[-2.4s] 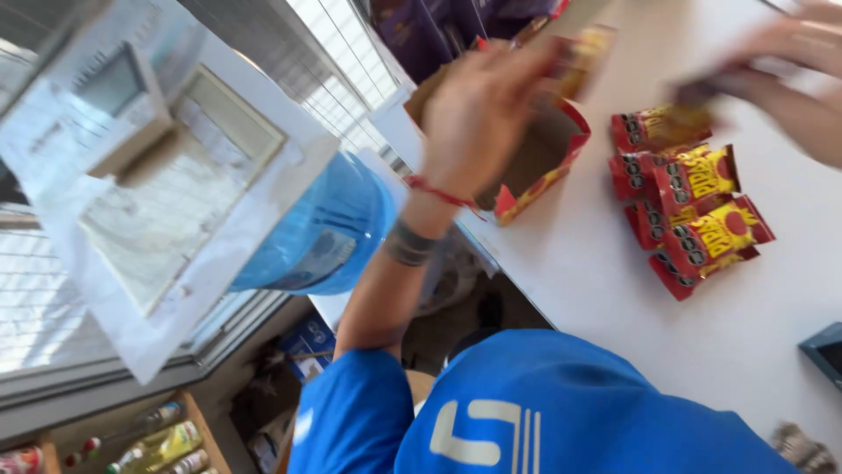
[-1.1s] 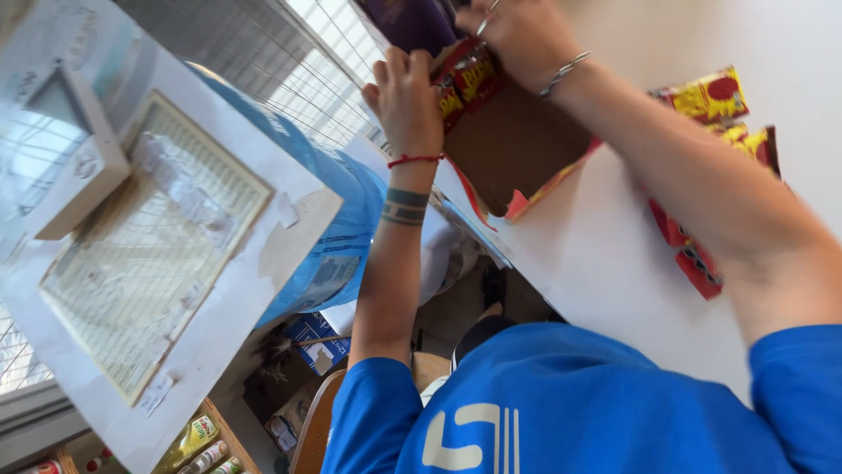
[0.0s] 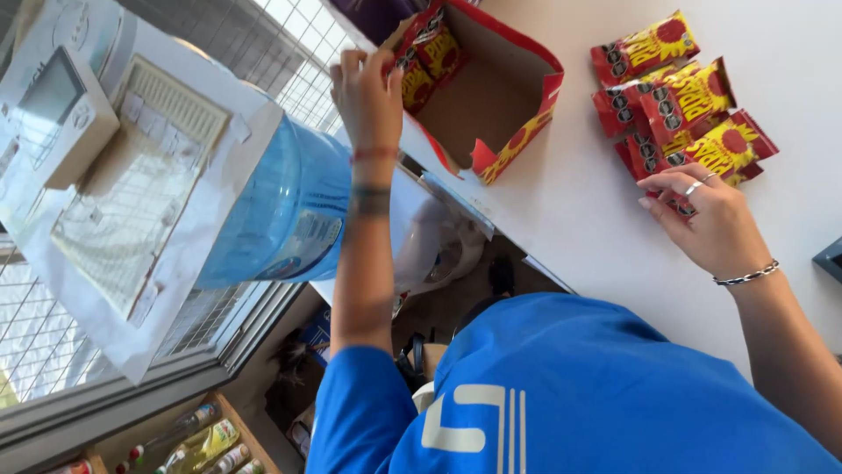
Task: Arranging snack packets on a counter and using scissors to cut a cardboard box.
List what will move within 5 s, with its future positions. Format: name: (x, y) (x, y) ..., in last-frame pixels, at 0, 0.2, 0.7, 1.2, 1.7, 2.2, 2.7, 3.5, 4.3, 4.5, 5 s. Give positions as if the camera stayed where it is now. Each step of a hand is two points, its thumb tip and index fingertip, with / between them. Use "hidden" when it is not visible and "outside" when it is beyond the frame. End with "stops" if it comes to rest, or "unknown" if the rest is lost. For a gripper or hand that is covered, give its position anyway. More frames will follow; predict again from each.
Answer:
red and yellow Pipas packet: (414, 83) (416, 81) (482, 38) (602, 245) (707, 256) (768, 228) (767, 234) (767, 234) hidden hidden hidden
red and yellow Pipas packet: (438, 47) (438, 47) (441, 43) (443, 40) (445, 36) (749, 244) (711, 258) (711, 258) hidden hidden hidden
left hand: (400, 72)/(394, 60) (409, 67)/(387, 53) (505, 60)/(502, 53) (523, 48)/(498, 46) (438, 23)/(428, 27) (780, 224)/(782, 215) (833, 242)/outside outside outside outside outside
right hand: (648, 204)/(643, 187) (666, 220)/(664, 204) (686, 233)/(684, 218) (654, 252)/(683, 198) (666, 280)/(680, 251) (735, 280)/(753, 250) outside outside outside outside outside

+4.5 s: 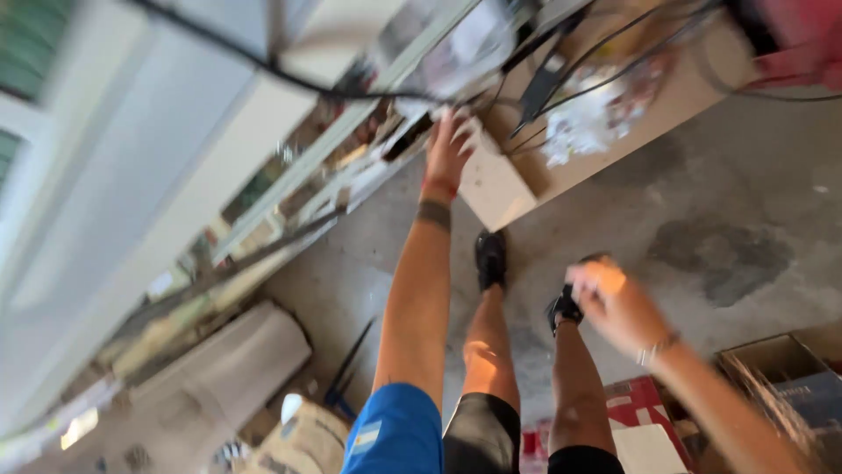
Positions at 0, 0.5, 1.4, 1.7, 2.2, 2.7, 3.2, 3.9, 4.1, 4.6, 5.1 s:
clear plastic storage box: (460, 46) (448, 111) (455, 128) (446, 135) (462, 138) (456, 145) (466, 157) (475, 154) (468, 158) (465, 146) (461, 146)
clear plastic lid with handle: (460, 39) (447, 102) (460, 119) (451, 125) (464, 125) (444, 129) (430, 119) (445, 121) (444, 126) (419, 107) (433, 135)
green-handled scissors: hidden hidden hidden hidden hidden hidden hidden hidden hidden (456, 162) (477, 180)
left hand: (448, 115)/(452, 109) (476, 156)/(477, 145) (483, 187)/(475, 166) (485, 186)/(471, 162) (481, 187)/(477, 175) (487, 193)/(480, 181) (489, 188)/(487, 182) (485, 188)/(481, 187) (484, 190)/(481, 186) (482, 196)/(477, 185) (476, 194)/(470, 198)
right hand: (582, 287)/(582, 293) (452, 165)/(442, 119) (465, 148)/(483, 95) (447, 132)/(452, 94) (485, 109)/(519, 79) (504, 108)/(505, 88) (457, 137)/(447, 133) (424, 134)/(419, 132) (419, 129)/(416, 129) (465, 146)/(462, 157) (483, 133)/(500, 167)

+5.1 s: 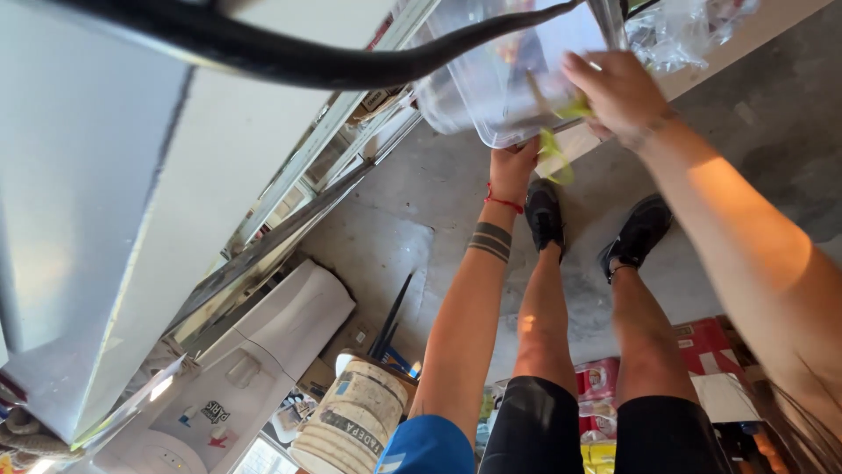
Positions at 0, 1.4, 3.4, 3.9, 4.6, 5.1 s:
clear plastic storage box: (533, 76) (532, 71) outside hidden hidden hidden
clear plastic lid with handle: (493, 63) (529, 53) outside hidden hidden hidden
green-handled scissors: (553, 121) (621, 140) (673, 346) (514, 407) outside (118, 454)
left hand: (539, 135)/(531, 141) (514, 115)/(532, 119) (493, 64)/(522, 38) unknown
right hand: (565, 53)/(584, 101) (618, 69)/(657, 117) (661, 350)/(655, 349) unknown

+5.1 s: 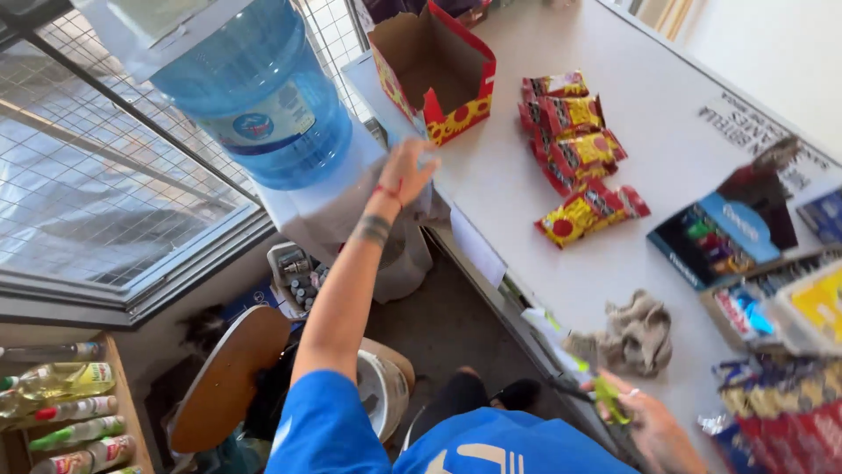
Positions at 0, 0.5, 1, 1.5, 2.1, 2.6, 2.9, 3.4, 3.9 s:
red sunflower-print cardboard box: (434, 76) (451, 60) (576, 172) (566, 223) (574, 222) (576, 216) (575, 219) (599, 240) (488, 74)
green-handled scissors: (599, 388) (613, 329) (646, 226) (631, 312) (642, 316) (641, 318) (634, 318) (658, 303) (684, 301)
left hand: (436, 160)/(434, 148) (455, 85)/(437, 91) (545, 132)/(531, 134) (626, 195)/(600, 186) (627, 198)/(606, 189) (619, 199)/(607, 190) (613, 201)/(608, 195) (606, 185)/(585, 187) (493, 121)/(491, 129)
right hand: (621, 398)/(595, 375) (607, 353)/(608, 316) (653, 279)/(646, 215) (647, 355)/(626, 299) (661, 367)/(633, 314) (659, 362)/(631, 313) (652, 360)/(625, 315) (674, 331)/(649, 273) (709, 323)/(727, 295)

